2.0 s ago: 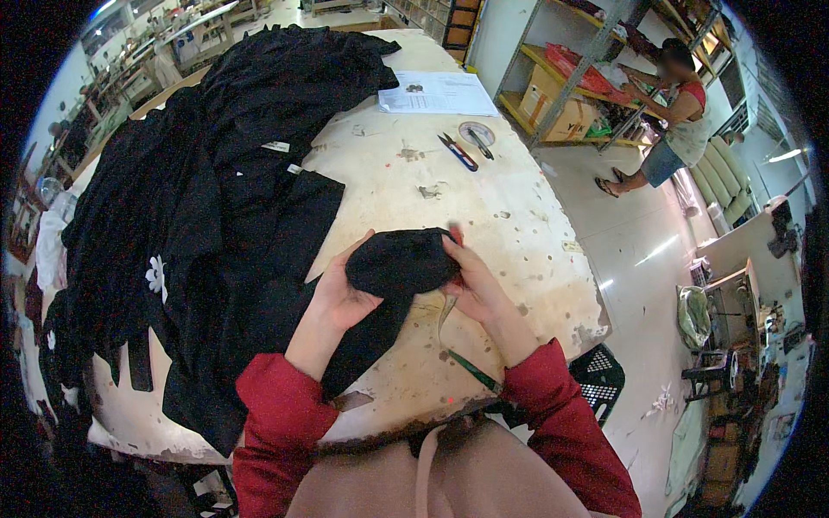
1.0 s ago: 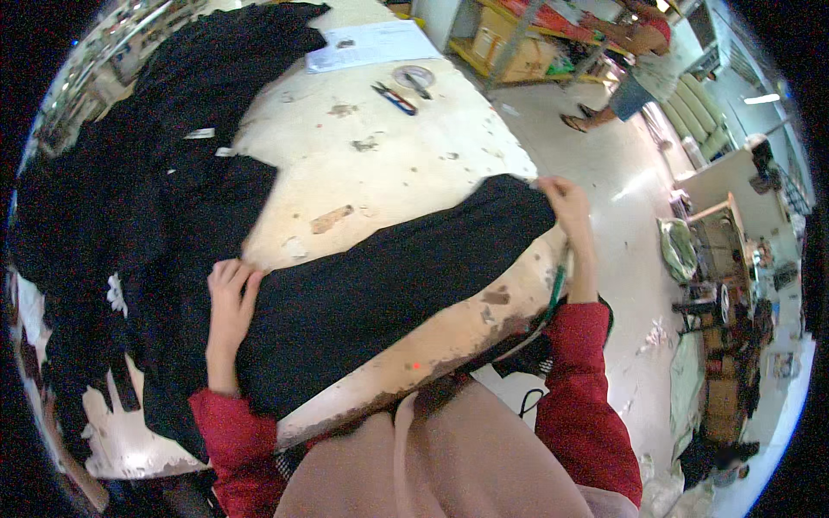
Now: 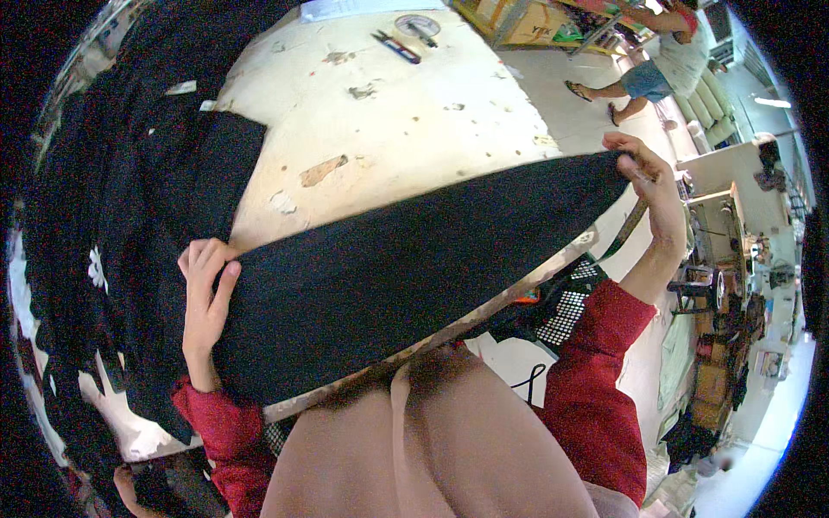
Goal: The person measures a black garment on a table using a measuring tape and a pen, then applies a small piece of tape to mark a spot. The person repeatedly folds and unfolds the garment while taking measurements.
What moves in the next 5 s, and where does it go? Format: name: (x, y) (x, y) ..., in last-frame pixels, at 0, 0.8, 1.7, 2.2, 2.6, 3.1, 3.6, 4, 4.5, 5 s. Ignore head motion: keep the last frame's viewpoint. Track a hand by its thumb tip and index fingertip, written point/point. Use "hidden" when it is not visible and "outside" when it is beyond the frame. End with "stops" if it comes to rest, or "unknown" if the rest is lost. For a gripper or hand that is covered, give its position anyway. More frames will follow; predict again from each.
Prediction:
black long-sleeved garment: (214, 233) (208, 296) (195, 292) (200, 289) (202, 289) (197, 291) (202, 279) (197, 278) (215, 298) (209, 291)
multicolored measuring tape: (627, 228) (421, 225) (335, 359) (335, 312) (345, 302) (305, 378) (578, 209) (520, 144) (292, 349) (252, 398)
left hand: (237, 264)/(233, 259) (333, 335)/(304, 294) (250, 334)/(248, 321) (274, 343)/(263, 330) (273, 343)/(264, 329) (274, 340)/(264, 325) (231, 348)/(213, 328) (232, 336)/(209, 312) (224, 423)/(227, 423) (219, 406)/(205, 408)
right hand: (616, 156)/(608, 143) (411, 207)/(390, 184) (324, 350)/(305, 341) (320, 322)/(318, 309) (347, 310)/(333, 298) (319, 374)/(297, 356) (551, 205)/(563, 199) (521, 152)/(521, 147) (309, 351)/(307, 341) (253, 394)/(264, 395)

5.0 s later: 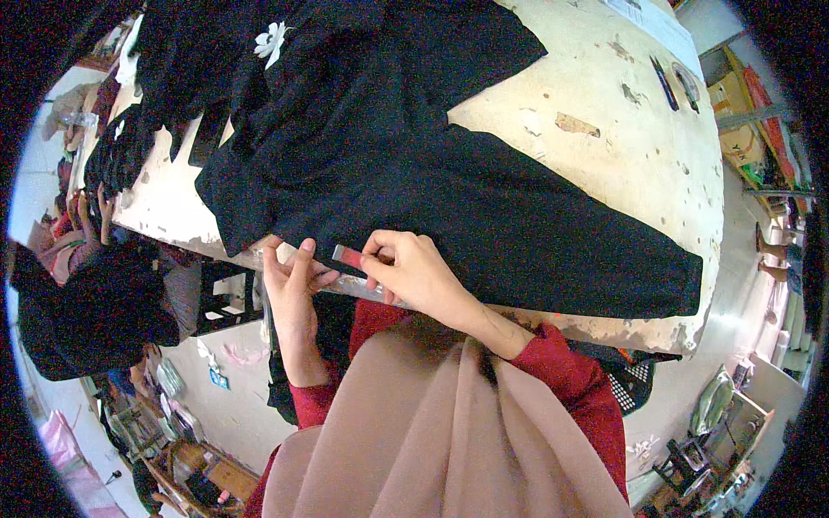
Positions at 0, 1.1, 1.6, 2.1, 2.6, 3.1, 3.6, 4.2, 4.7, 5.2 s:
black long-sleeved garment: (389, 136) (369, 101) (372, 95) (367, 94) (365, 102) (383, 148) (386, 142) (371, 112) (375, 112) (407, 93)
multicolored measuring tape: (352, 258) (531, 317) (573, 281) (568, 281) (557, 280) (506, 282) (500, 289) (559, 294) (378, 269) (458, 256)
left hand: (309, 241)/(287, 232) (308, 254)/(278, 229) (310, 250)/(286, 239) (306, 249)/(284, 238) (303, 250)/(273, 227) (339, 268)/(306, 241) (331, 269)/(304, 244) (306, 253)/(285, 232) (309, 191)/(295, 143) (475, 133)/(469, 129)
right hand: (359, 255)/(365, 264) (666, 361)/(658, 355) (689, 295)/(683, 290) (688, 296)/(682, 290) (684, 302)/(683, 295) (694, 308)/(695, 303) (693, 317)/(698, 307) (689, 312)/(686, 307) (701, 247)/(695, 259) (737, 287)/(722, 292)

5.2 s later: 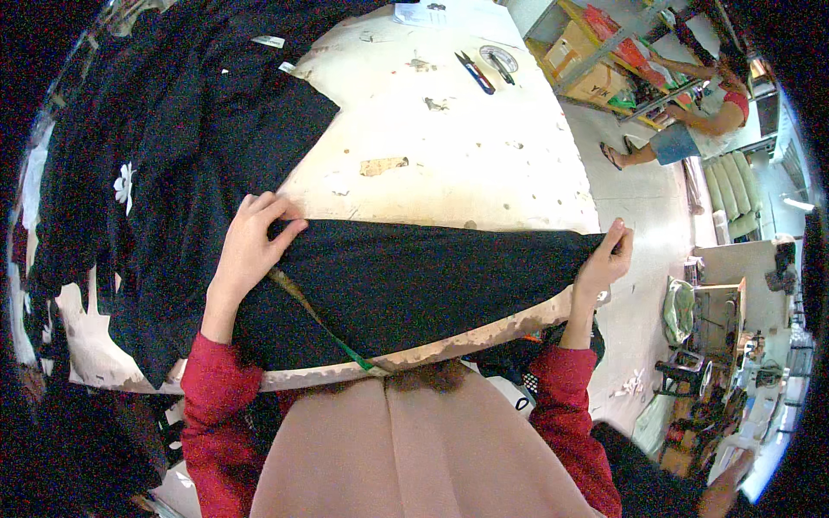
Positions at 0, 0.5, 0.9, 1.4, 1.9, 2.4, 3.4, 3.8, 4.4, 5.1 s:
black long-sleeved garment: (227, 207) (233, 178) (229, 176) (207, 186) (195, 192) (210, 190) stops
multicolored measuring tape: (324, 326) (309, 316) (306, 313) (288, 322) (275, 322) (256, 307) (254, 307) (255, 310) (247, 295) (318, 266)
printed paper sheet: (438, 13) (438, 13) (438, 13) (438, 13) (438, 13) (446, 19) (418, 35) stops
left hand: (296, 214)/(293, 211) (276, 201)/(269, 200) (274, 201)/(267, 202) (248, 208)/(245, 209) (239, 217)/(238, 220) (245, 225)/(243, 225) (240, 231)/(238, 238) (239, 236)/(237, 240) (200, 222)/(208, 216) (255, 263)/(240, 213)
right hand: (620, 220)/(609, 232) (561, 191)/(568, 203) (521, 210)/(546, 182) (388, 265)/(410, 211) (367, 190)/(368, 192) (380, 50)/(395, 34) (364, 83)/(372, 55) (365, 83)/(372, 56) (365, 83)/(373, 57) (327, 316)/(321, 285)

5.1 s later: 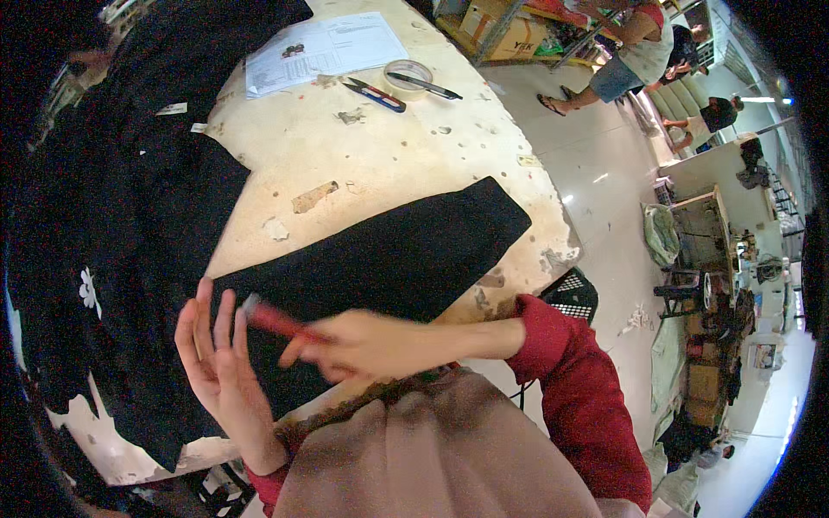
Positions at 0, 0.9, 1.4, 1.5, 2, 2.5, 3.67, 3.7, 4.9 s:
black long-sleeved garment: (168, 272) (195, 320) (189, 323) (189, 320) (186, 301) (172, 291) (180, 285) (180, 285) (158, 296)
multicolored measuring tape: (278, 321) (242, 402) (233, 422) (232, 422) (249, 428) (388, 319) (354, 403) (371, 397) (489, 277)
left hand: (217, 343)/(190, 298) (204, 434)/(207, 436) (199, 428)/(199, 432) (201, 428)/(198, 430) (217, 423)/(185, 430) (207, 428)/(180, 431) (283, 425)/(258, 398) (328, 410)/(304, 373) (326, 212)/(335, 199)
right hand: (301, 367)/(288, 335) (248, 397)/(251, 397) (235, 416)/(247, 422) (234, 416)/(245, 423) (268, 445)/(287, 452) (535, 226)/(533, 220) (434, 379)/(397, 299) (404, 414)/(350, 322) (458, 164)/(439, 155)

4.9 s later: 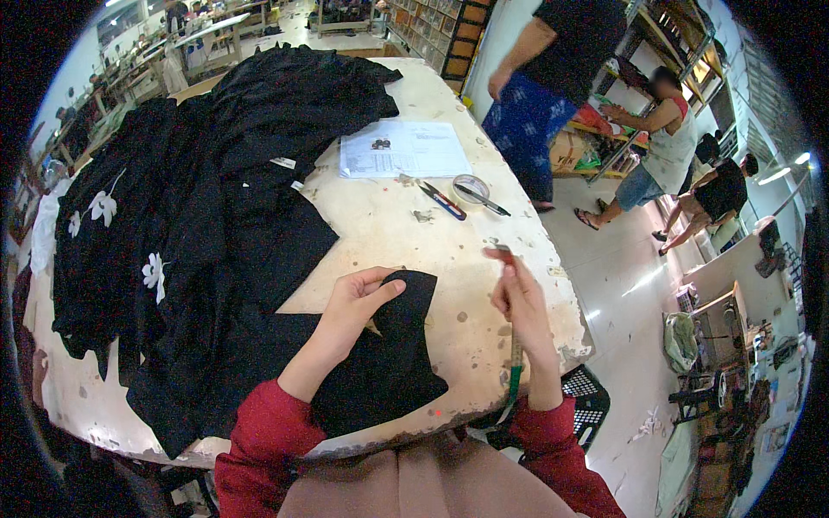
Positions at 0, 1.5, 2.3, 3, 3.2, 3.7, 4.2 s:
multicolored measuring tape: (516, 356) (457, 389) (444, 362) (405, 323) stops
left hand: (402, 285)/(408, 277) (389, 349)/(385, 327) (356, 323)/(361, 280) (371, 325)/(389, 295) (370, 322)/(390, 294) (375, 320)/(394, 296) (373, 320)/(388, 292)
right hand: (504, 267)/(491, 258) (406, 335)/(398, 297) (438, 330)/(446, 314) (439, 319)/(437, 311) (440, 317)/(436, 310) (434, 317)/(431, 312) (431, 320)/(430, 314)

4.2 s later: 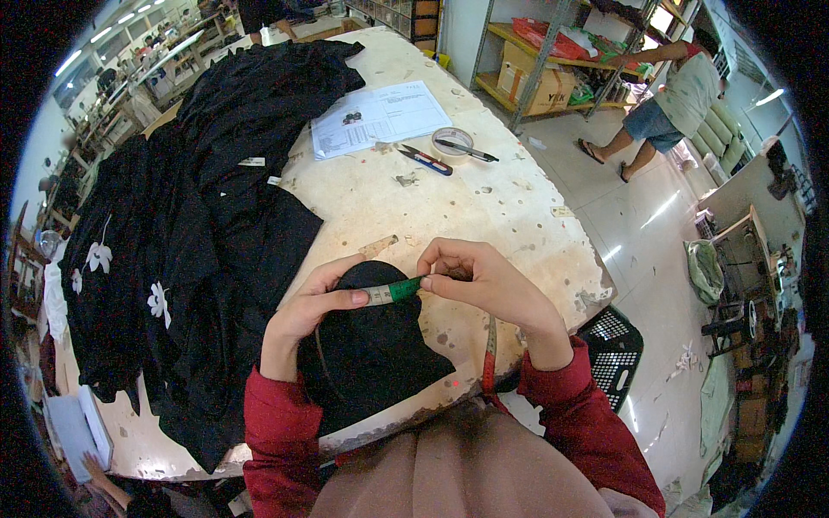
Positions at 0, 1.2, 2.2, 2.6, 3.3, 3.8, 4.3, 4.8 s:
black long-sleeved garment: (233, 311) (234, 312) (203, 326) stops
multicolored measuring tape: (395, 291) (398, 296) (438, 300) (247, 309) (273, 316) (303, 271) (364, 212) (330, 181)
left hand: (365, 299)/(379, 266) (385, 299)/(387, 259) (343, 364)/(343, 353) (97, 301)/(111, 270) (194, 210)/(207, 219) (141, 283)/(145, 274) (294, 250)/(287, 214) (244, 253)/(244, 242)
right hand: (424, 288)/(423, 281) (437, 288)/(435, 274) (640, 172)/(628, 158) (553, 268)/(540, 276) (318, 426)/(291, 349) (492, 212)/(488, 204) (391, 185)/(388, 180) (358, 173)/(364, 167)

